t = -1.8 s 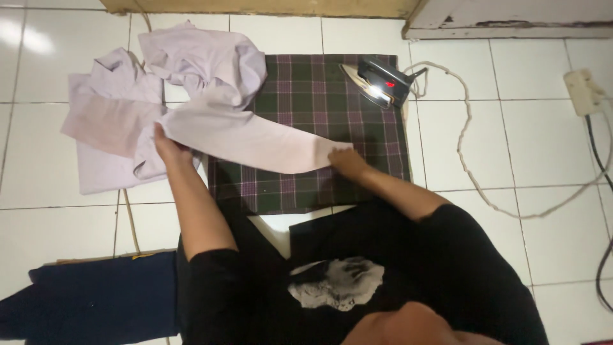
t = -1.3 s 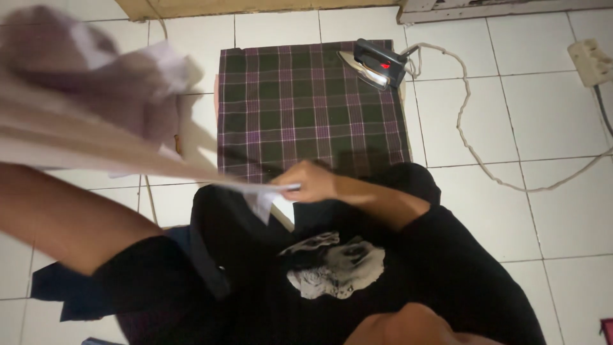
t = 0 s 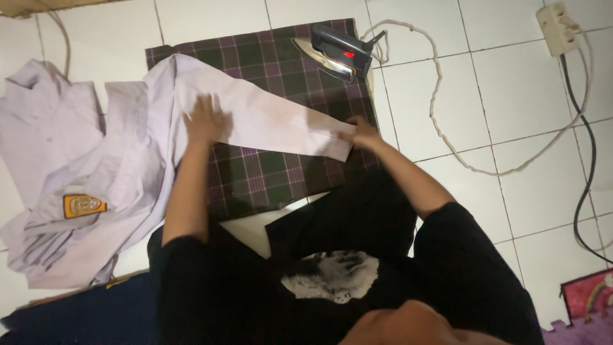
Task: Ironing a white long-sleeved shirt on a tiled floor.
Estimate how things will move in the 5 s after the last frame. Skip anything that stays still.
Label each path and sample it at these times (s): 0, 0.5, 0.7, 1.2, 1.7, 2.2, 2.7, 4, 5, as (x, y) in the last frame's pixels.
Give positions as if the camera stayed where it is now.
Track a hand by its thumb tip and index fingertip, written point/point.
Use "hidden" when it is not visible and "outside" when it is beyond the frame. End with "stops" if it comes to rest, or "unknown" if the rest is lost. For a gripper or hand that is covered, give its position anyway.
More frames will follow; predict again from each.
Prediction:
white long-sleeved shirt: (158, 153) (153, 140) (154, 146) (155, 150) (157, 154) (149, 165) (151, 158) (154, 149) (161, 142)
black electric iron: (336, 54) (336, 54) (336, 54) (335, 40) (281, 131) (240, 133) (246, 130) (373, 34) (325, 76)
left hand: (229, 114)/(208, 94) (221, 149)/(205, 136) (207, 147)/(198, 142) (189, 152)/(180, 148) (184, 151)/(186, 153) (180, 152)/(173, 152) (183, 151)/(179, 152) (187, 147)/(185, 147) (194, 143)/(192, 144)
right hand: (335, 135)/(349, 123) (351, 139)/(358, 135) (346, 100)/(355, 84) (312, 39)/(329, 25) (258, 133)/(270, 122) (216, 134)/(229, 124) (222, 133)/(235, 122) (346, 18)/(368, 17) (302, 60)/(315, 55)

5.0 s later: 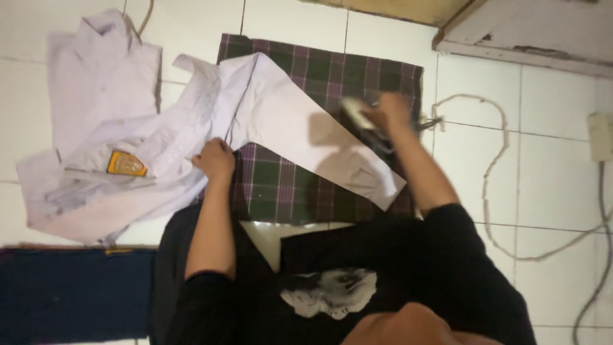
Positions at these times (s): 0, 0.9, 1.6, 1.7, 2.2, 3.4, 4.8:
white long-sleeved shirt: (196, 134) (188, 139) (181, 141) (182, 142) (179, 140) (183, 139) (183, 145)
black electric iron: (374, 125) (260, 127) (261, 114) (260, 109) (290, 128) (308, 121) (295, 100)
right hand: (359, 104)/(370, 103) (237, 117)/(254, 113) (246, 95)/(261, 94) (243, 88)/(258, 86) (276, 109)/(288, 107) (295, 103)/(307, 104) (277, 82)/(294, 80)

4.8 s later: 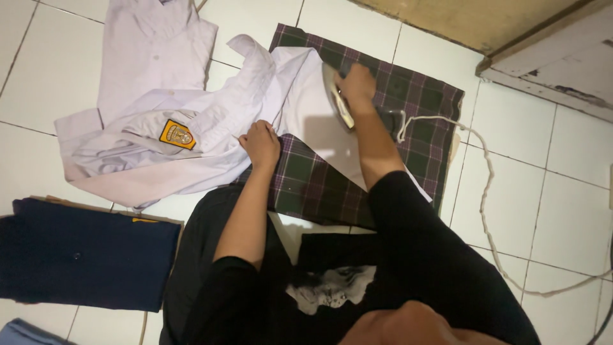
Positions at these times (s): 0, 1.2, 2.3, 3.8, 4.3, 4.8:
white long-sleeved shirt: (232, 123) (248, 120) stops
black electric iron: (347, 98) (357, 150) (386, 170) (394, 176) (376, 173) (367, 160)
left hand: (272, 128)/(270, 126) (280, 124)/(282, 136) (281, 132)/(272, 122) (283, 133)/(270, 125) stops
right hand: (334, 76)/(349, 78) (339, 158)/(347, 148) (374, 184)/(381, 179) (379, 188)/(379, 181) (361, 185)/(371, 181) (352, 166)/(360, 164)

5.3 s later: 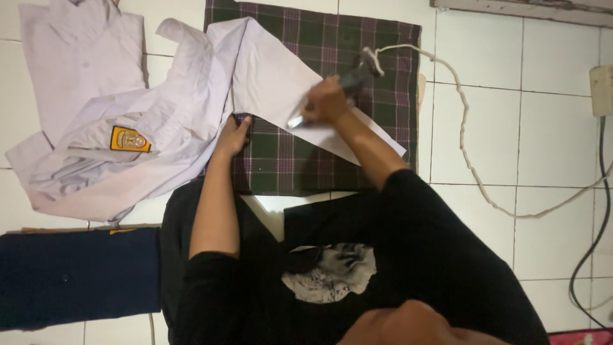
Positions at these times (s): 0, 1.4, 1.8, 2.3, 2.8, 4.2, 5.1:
white long-sleeved shirt: (196, 115) (194, 111) (194, 114) (184, 109) (184, 109) (164, 112) (181, 22)
black electric iron: (324, 101) (343, 103) (376, 96) outside (457, 78) (478, 66) (478, 66)
left hand: (250, 118)/(237, 116) (235, 111)/(234, 114) (237, 118)/(233, 118) (255, 124)/(241, 111) (267, 129)/(251, 109) (244, 25)/outside unknown
right hand: (301, 103)/(311, 101) (314, 85)/(329, 90) (360, 64)/(373, 79) (609, 71)/outside (485, 79)/(469, 77) (313, 142)/(314, 140) (222, 94)/(221, 79)

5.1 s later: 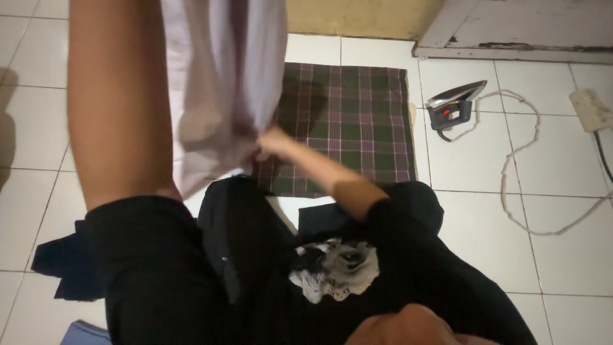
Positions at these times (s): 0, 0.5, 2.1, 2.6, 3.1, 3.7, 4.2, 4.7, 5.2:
white long-sleeved shirt: (222, 86) (275, 62) hidden (333, 70) (323, 100) (317, 131) (316, 125) (308, 129) (310, 133)
right hand: (250, 137)/(250, 127) (387, 53)/(394, 32) unknown

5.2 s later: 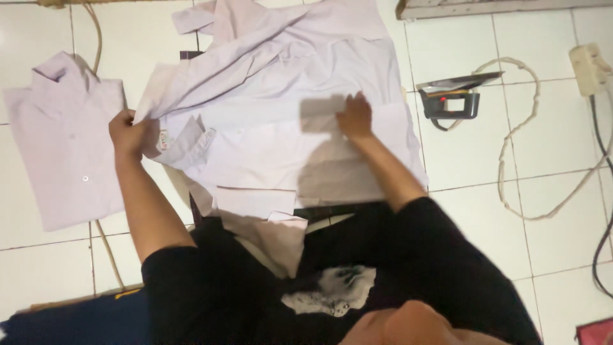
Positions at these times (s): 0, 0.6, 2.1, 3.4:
white long-sleeved shirt: (283, 120) (298, 124) (287, 130) (288, 128)
black electric iron: (452, 98) (450, 104) (476, 83) (476, 83)
left hand: (152, 119)/(143, 118) (210, 115)/(196, 109) (170, 79)/(166, 85) (202, 188)/(181, 195)
right hand: (334, 115)/(344, 100) (445, 112)/(453, 114) (393, 75)/(402, 61) (348, 175)/(354, 152)

